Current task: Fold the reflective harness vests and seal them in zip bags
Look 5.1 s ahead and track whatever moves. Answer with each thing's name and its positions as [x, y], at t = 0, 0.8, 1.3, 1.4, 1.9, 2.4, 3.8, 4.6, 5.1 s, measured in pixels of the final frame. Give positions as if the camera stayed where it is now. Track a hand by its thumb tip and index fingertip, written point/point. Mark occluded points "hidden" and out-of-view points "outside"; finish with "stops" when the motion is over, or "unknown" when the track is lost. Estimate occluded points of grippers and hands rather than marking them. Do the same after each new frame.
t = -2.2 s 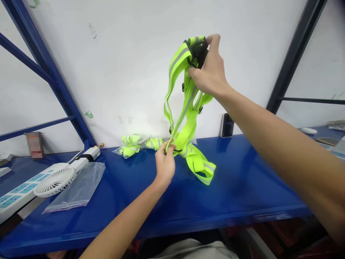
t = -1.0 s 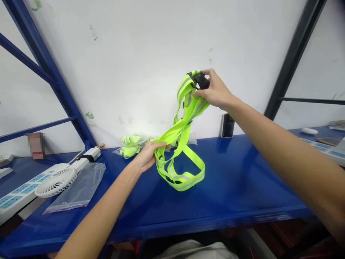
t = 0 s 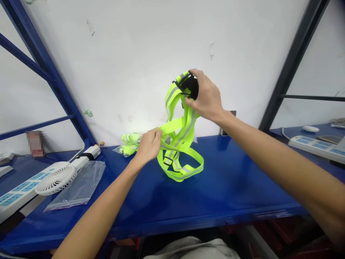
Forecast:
neon yellow reflective harness vest: [182, 129] [178, 156] [176, 152] [176, 149] [177, 155] [184, 169] [183, 156] [174, 150] [168, 146]
left hand: [164, 132]/[163, 139] [164, 128]/[175, 132] [151, 123]/[154, 128] [147, 120]/[152, 123] [164, 110]/[178, 101] [163, 144]/[168, 148] [153, 131]/[153, 125] unknown
right hand: [186, 100]/[187, 77] [177, 113]/[182, 100] [182, 120]/[188, 111] [182, 121]/[187, 112] [178, 126]/[181, 121] [184, 126]/[183, 127] [194, 133]/[191, 132] [191, 151]/[186, 151] [176, 123]/[171, 106]

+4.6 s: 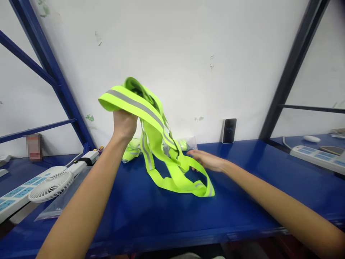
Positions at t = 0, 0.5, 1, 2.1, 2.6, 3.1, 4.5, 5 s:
neon yellow reflective harness vest: [174, 158] [168, 154] [182, 173] [190, 170] [197, 124] [187, 149] [187, 151] [183, 150]
right hand: [192, 159]/[187, 159] [177, 132]/[173, 115] [190, 113]/[186, 121] [195, 130]/[190, 127] [220, 94]/[219, 97] [221, 113]/[220, 114] [219, 130]/[218, 132] [219, 122]/[207, 126]

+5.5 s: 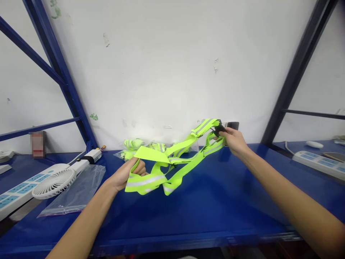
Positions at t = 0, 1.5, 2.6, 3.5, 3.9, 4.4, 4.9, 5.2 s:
neon yellow reflective harness vest: [178, 158] [187, 180] [192, 131] [175, 139] [181, 146] [182, 147] [185, 148] [187, 152]
left hand: [146, 158]/[132, 174] [190, 136]/[183, 116] [147, 109]/[146, 111] unknown
right hand: [219, 133]/[217, 131] [196, 129]/[194, 128] [228, 110]/[230, 109] [210, 137]/[210, 136] [222, 128]/[222, 129] [216, 135]/[211, 131] [190, 140]/[190, 120] [211, 130]/[194, 136]

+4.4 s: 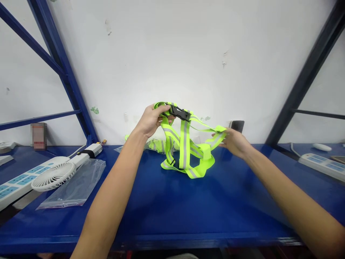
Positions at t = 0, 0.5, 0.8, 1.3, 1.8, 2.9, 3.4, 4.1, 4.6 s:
neon yellow reflective harness vest: [184, 144] [188, 145] [191, 149] [192, 153] [194, 147] [182, 146] [178, 146] [182, 143] [181, 144]
left hand: [172, 107]/[170, 109] [188, 117]/[184, 116] [182, 120]/[180, 119] [193, 118]/[186, 119] [183, 118]/[179, 109] [173, 103]/[171, 105] [161, 102]/[171, 101] [178, 113]/[179, 112] [181, 107]/[175, 106]
right hand: [221, 132]/[216, 128] [194, 137]/[194, 116] [217, 127]/[198, 132] [198, 133]/[202, 106] [208, 115]/[199, 111] [189, 111]/[188, 74] [179, 106]/[176, 101] [185, 108]/[185, 100] [195, 97]/[186, 101]

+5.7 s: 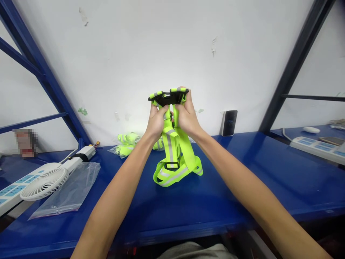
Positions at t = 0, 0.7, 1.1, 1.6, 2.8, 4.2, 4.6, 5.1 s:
neon yellow reflective harness vest: [174, 138] [166, 138] [174, 124] [171, 135] [194, 120] [195, 119] [189, 134] [165, 155]
left hand: [168, 100]/[165, 98] [161, 99]/[158, 94] [170, 109]/[165, 100] [169, 117]/[164, 105] [166, 149]/[169, 146] [174, 129]/[163, 109] [192, 120]/[188, 95] [146, 131]/[144, 133]
right hand: [173, 100]/[174, 89] [172, 101]/[171, 98] [174, 109]/[172, 106] [170, 113]/[166, 109] [204, 100]/[201, 95] [198, 96]/[198, 90] [189, 92]/[189, 91] [195, 167]/[193, 158]

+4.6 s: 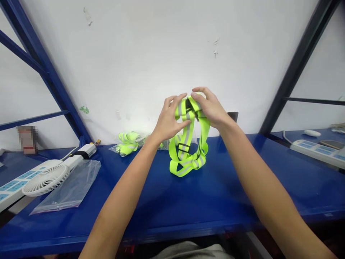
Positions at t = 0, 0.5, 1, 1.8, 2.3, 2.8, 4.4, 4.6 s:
neon yellow reflective harness vest: [189, 135] [165, 155] [155, 167] [170, 144] [176, 127] [187, 135] [170, 151] [167, 159]
left hand: [193, 121]/[188, 97] [146, 131]/[144, 133] [180, 161]/[177, 156] [157, 131]/[160, 121] [124, 100]/[127, 99] [124, 121]/[119, 119] [137, 106]/[149, 114] [153, 102]/[159, 107]
right hand: [190, 93]/[190, 93] [194, 167]/[192, 158] [180, 162]/[179, 157] [216, 121]/[207, 119] [237, 106]/[237, 106] [252, 101]/[255, 100] [225, 145]/[223, 145] [211, 158]/[206, 150]

